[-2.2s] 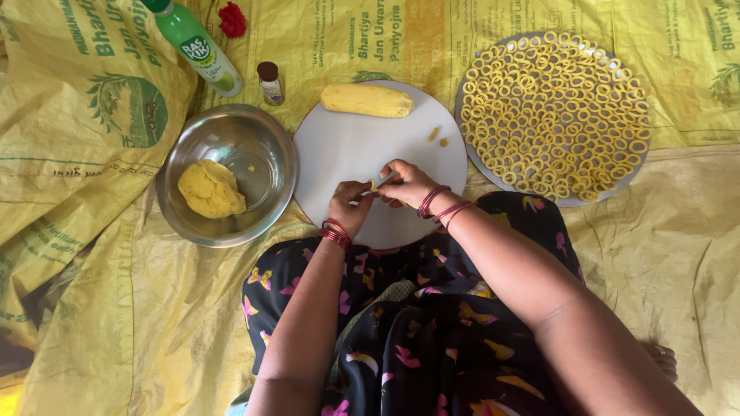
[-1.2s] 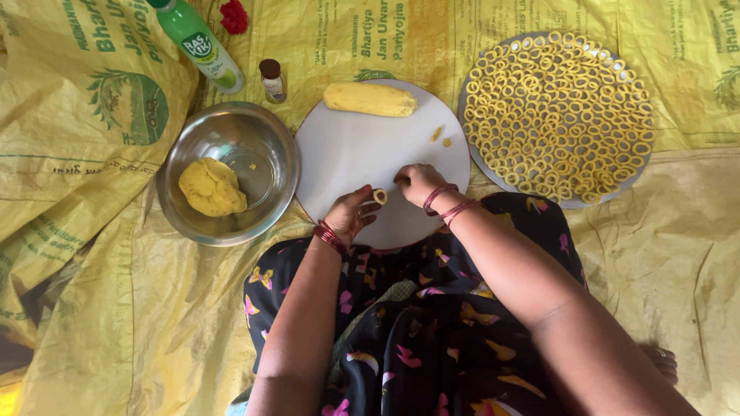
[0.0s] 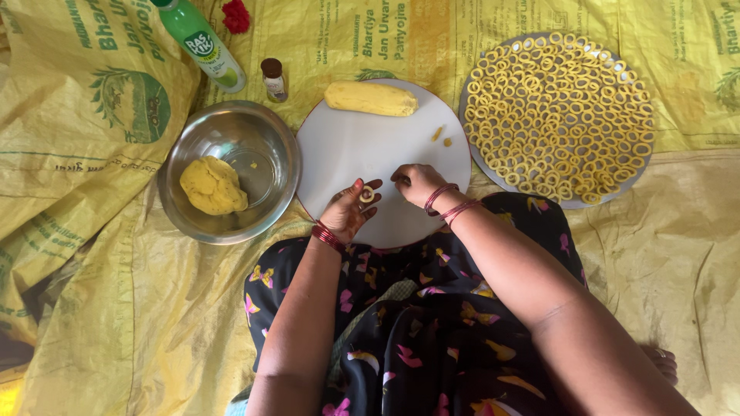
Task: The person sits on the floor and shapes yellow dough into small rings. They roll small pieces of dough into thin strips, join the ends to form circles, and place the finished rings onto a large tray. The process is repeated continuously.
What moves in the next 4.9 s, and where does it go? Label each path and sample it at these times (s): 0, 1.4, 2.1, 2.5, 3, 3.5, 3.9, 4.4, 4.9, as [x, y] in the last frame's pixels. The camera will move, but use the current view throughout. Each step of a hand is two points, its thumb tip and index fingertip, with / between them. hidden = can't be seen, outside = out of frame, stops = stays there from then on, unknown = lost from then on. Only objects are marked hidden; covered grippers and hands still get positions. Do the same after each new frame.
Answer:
yellow dough strip shaped into a ring: [367, 195] [369, 188] [362, 183] [369, 182] [374, 186] [376, 186] [378, 180] [374, 191] [378, 189]
left hand: [358, 180]/[378, 182] [356, 187]/[371, 186] [350, 179]/[361, 176] [355, 181]/[364, 179] [362, 183]/[371, 181] [361, 181]/[372, 181] stops
right hand: [398, 181]/[394, 179] [399, 181]/[395, 179] [382, 186]/[375, 174] [382, 181]/[377, 173] [384, 177]/[380, 179] [384, 177]/[380, 180] [390, 174]/[385, 176] [386, 187]/[376, 185] [389, 185]/[383, 184]

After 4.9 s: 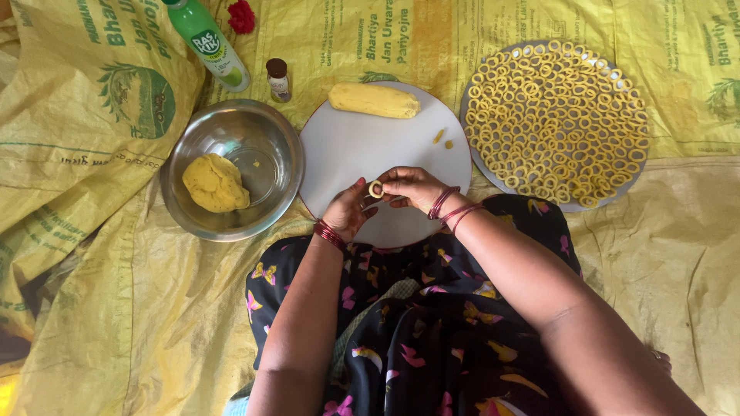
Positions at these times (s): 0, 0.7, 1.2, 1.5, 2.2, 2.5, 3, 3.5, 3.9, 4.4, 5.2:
yellow dough strip shaped into a ring: [376, 190] [376, 185] [377, 187] [376, 185] [412, 199] [399, 193] [383, 191] [385, 182] hidden hidden [379, 182]
short yellow dough scrap: hidden hidden hidden hidden [354, 186] [356, 184] [326, 185] [326, 197] [325, 206] [323, 202] [319, 196]
left hand: [361, 181]/[375, 184] [362, 183]/[368, 184] [376, 198]/[371, 180] [376, 197]/[373, 183] [354, 189]/[352, 180] [349, 183]/[349, 182] [320, 173]/[326, 169] [320, 189]/[324, 188] [326, 191]/[329, 188] [330, 196]/[328, 188] [332, 198]/[330, 189]
right hand: [387, 186]/[381, 185] [388, 184]/[379, 179] [387, 190]/[378, 180] [386, 185]/[380, 179] [422, 191]/[415, 184] [408, 193]/[406, 186] [385, 196]/[394, 162] [379, 205]/[390, 166] [350, 231]/[354, 189] [350, 236]/[350, 192] [374, 224]/[387, 177]

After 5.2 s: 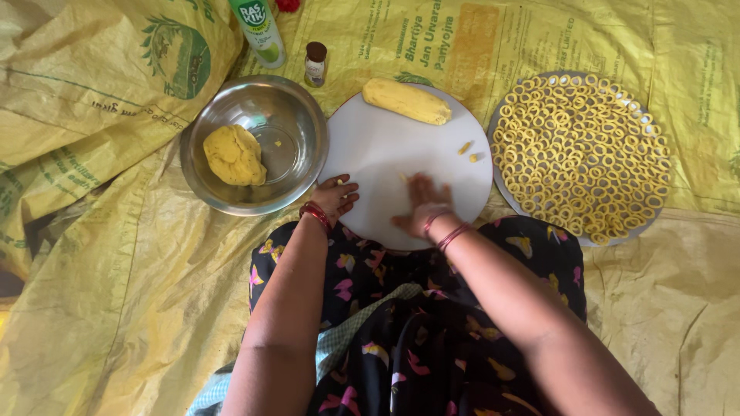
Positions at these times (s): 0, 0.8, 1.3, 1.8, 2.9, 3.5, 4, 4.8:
yellow dough strip shaped into a ring: [405, 179] [420, 181] [404, 188] [411, 185] [395, 190] [393, 192] [401, 190] [414, 187]
short yellow dough scrap: [339, 181] [352, 184] [349, 180] [344, 180] [345, 189] [346, 188] [347, 187] [354, 183]
right hand: [391, 220]/[412, 176] [417, 226]/[438, 171] [387, 249]/[402, 198] [396, 238]/[414, 191] [377, 236]/[390, 197] [371, 234]/[386, 198] [398, 197]/[415, 163] [421, 207]/[436, 167]

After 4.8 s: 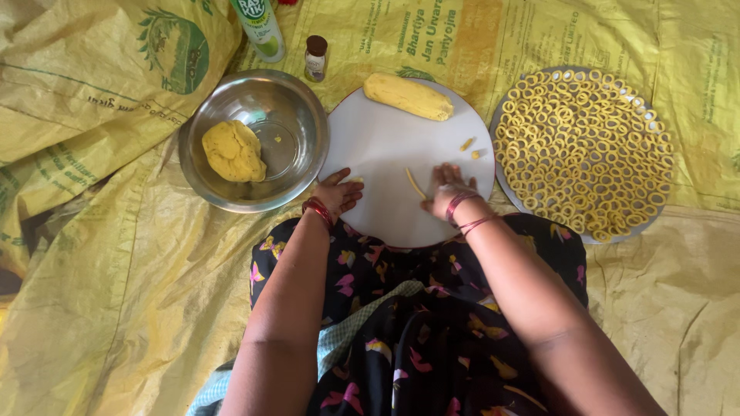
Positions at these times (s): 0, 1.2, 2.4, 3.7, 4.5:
yellow dough strip shaped into a ring: [415, 184] [391, 190] [417, 182] [392, 182] [404, 186]
right hand: [422, 204]/[437, 164] [379, 238]/[385, 198] [432, 194]/[432, 161] [381, 231]/[391, 187] [397, 237]/[413, 190]

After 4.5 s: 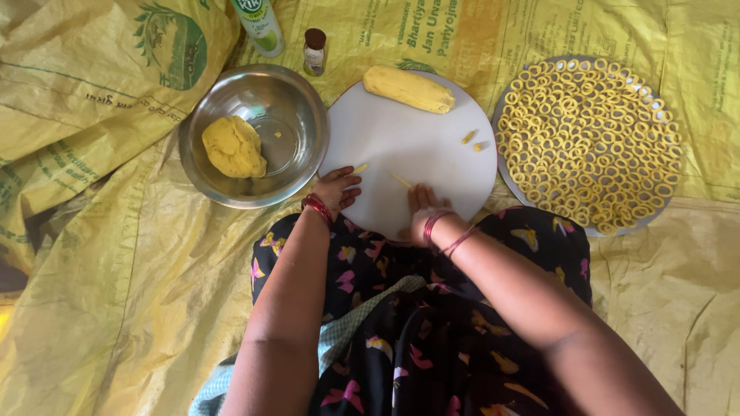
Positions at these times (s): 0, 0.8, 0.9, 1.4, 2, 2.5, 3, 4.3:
yellow dough strip shaped into a ring: [404, 181] [413, 174] [413, 174] [399, 189] [394, 184] [404, 171] hidden [388, 186]
left hand: [353, 178]/[353, 169] [354, 177]/[354, 169] [354, 177]/[354, 169] [354, 176]/[353, 169] [354, 176]/[354, 169] [355, 177]/[354, 168] [355, 175]/[355, 167] [371, 188]/[371, 191]
right hand: [396, 233]/[412, 185] [416, 224]/[429, 175] [414, 227]/[426, 178] [394, 248]/[390, 205] [386, 234]/[394, 194] [392, 203]/[410, 165] [372, 229]/[378, 192] [389, 197]/[395, 190]

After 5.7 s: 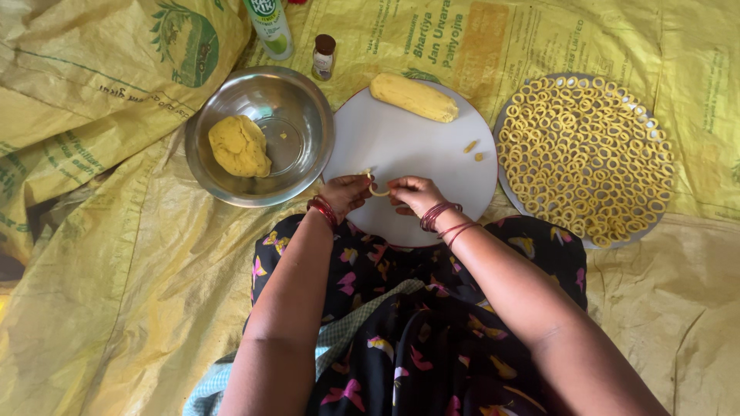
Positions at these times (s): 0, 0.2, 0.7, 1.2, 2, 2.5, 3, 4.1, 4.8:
short yellow dough scrap: [367, 172] [367, 172] [367, 172] [367, 172] [367, 172] [367, 172] [367, 172] [351, 179] [393, 195]
left hand: [367, 179]/[371, 179] [373, 186]/[377, 189] [377, 193]/[379, 197] [360, 172]/[370, 179] [369, 180]/[379, 184] [372, 181]/[383, 186] [347, 172]/[342, 168] [344, 180]/[345, 177] [368, 188]/[370, 180]
right hand: [392, 190]/[388, 186] [396, 186]/[393, 181] [387, 193]/[380, 181] [404, 189]/[401, 163] [393, 196]/[381, 185] [385, 198]/[376, 189] [391, 191]/[389, 191] [585, 228]/[582, 238] [513, 168]/[519, 170]

